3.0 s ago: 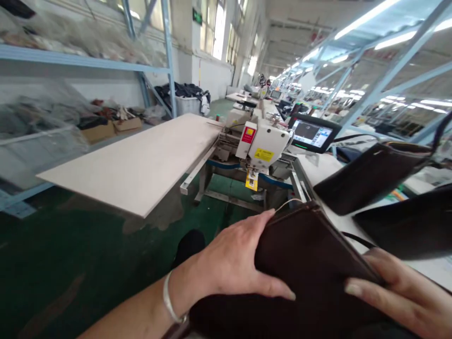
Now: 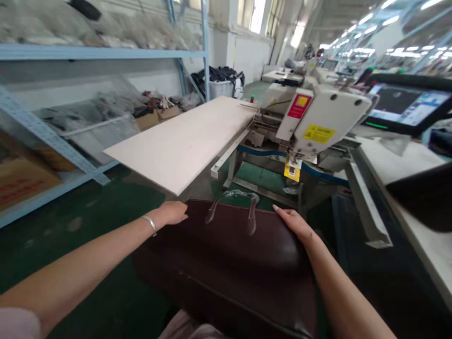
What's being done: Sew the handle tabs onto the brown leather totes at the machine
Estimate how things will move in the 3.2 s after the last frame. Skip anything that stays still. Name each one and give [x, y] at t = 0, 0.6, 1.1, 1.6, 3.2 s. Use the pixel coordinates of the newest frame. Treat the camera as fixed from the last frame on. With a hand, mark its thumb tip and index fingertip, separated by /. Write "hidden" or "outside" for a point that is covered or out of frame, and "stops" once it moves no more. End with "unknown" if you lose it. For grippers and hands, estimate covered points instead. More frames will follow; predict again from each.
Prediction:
brown leather tote bag: [230, 264] [194, 260] [216, 265] [256, 260] [256, 195]
left hand: [199, 217]/[196, 212] [185, 226]/[178, 226] [232, 215]/[215, 219] [281, 183]/[257, 192] [267, 154]/[261, 159]
right hand: [272, 207]/[274, 223] [198, 212]/[207, 218] [250, 204]/[259, 219] [330, 200]/[319, 212] [299, 170]/[295, 174]

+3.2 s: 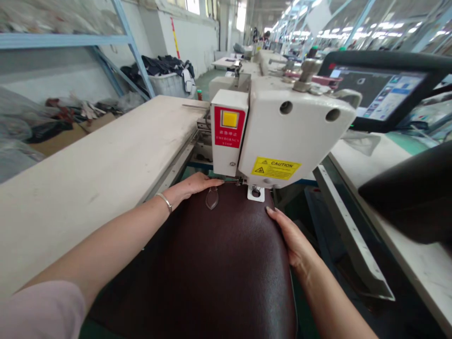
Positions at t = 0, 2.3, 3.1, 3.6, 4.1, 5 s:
brown leather tote bag: [212, 264] [210, 264] [211, 267] [213, 260] [213, 263] [205, 274]
left hand: [222, 182]/[217, 186] [222, 181]/[215, 185] [222, 182]/[212, 189] [223, 180]/[215, 184] [222, 183]/[212, 190] [221, 189]/[201, 203]
right hand: [266, 210]/[263, 207] [262, 205]/[261, 204] [263, 207]/[261, 206] [264, 201]/[261, 202] [262, 204]/[261, 204] [270, 252]/[263, 239]

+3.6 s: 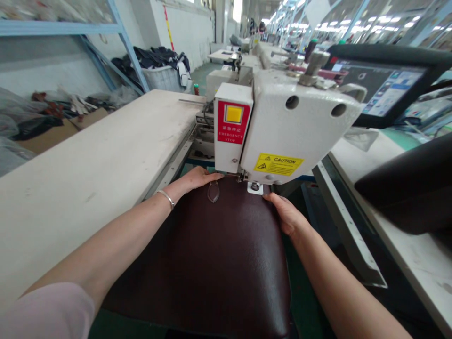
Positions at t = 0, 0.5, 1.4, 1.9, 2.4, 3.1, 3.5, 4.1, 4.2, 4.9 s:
brown leather tote bag: [215, 256] [215, 259] [208, 270] [247, 332] outside outside [286, 309] [286, 268] [284, 266] [273, 250]
left hand: [223, 177]/[215, 181] [222, 180]/[212, 187] [222, 186]/[201, 201] [267, 270]/[249, 258] unknown
right hand: [265, 197]/[262, 198] [263, 200]/[261, 200] [272, 247]/[264, 234] [302, 281]/[302, 263] [248, 274]/[259, 272] [290, 258]/[297, 262] [287, 237]/[301, 241] [282, 205]/[298, 206] [281, 205]/[297, 207] [280, 188]/[289, 193]

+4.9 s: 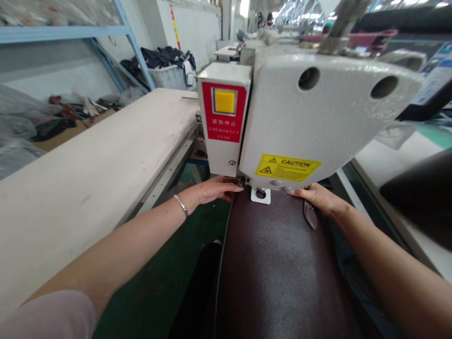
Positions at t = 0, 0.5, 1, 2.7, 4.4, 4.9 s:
brown leather tote bag: [279, 266] [281, 265] [279, 264] [279, 265] [293, 231] [294, 250]
left hand: [242, 191]/[246, 187] [242, 191]/[246, 188] [245, 199]/[250, 189] [248, 200]/[254, 186] unknown
right hand: [288, 192]/[298, 198] [287, 192]/[300, 198] [288, 194]/[300, 199] [287, 192]/[296, 198] [287, 203]/[288, 198] unknown

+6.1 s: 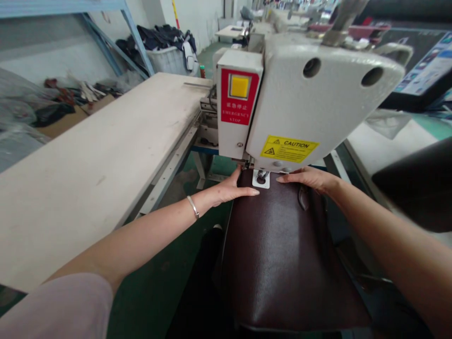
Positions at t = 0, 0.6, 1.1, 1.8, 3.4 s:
brown leather tote bag: [282, 254] [282, 246] [277, 251] [267, 203] outside
left hand: [260, 193]/[251, 168] [264, 189]/[256, 167] [259, 187]/[247, 168] [256, 192]/[250, 182] unknown
right hand: [278, 180]/[275, 175] [283, 177]/[278, 169] [278, 176]/[275, 172] [278, 180]/[284, 181] [318, 265]/[275, 265]

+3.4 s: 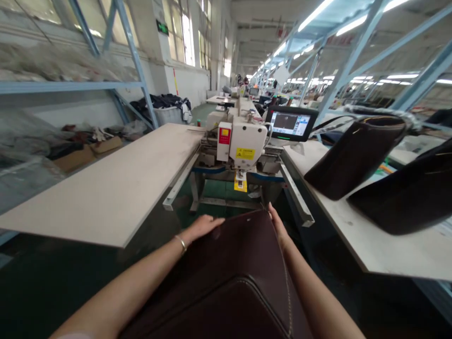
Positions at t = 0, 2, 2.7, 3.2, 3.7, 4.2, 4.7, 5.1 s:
brown leather tote bag: [222, 282] [219, 210] [219, 207] [217, 209] [216, 213] [215, 216] [216, 212] [214, 213]
right hand: [266, 204]/[250, 216] [249, 179]/[248, 174] stops

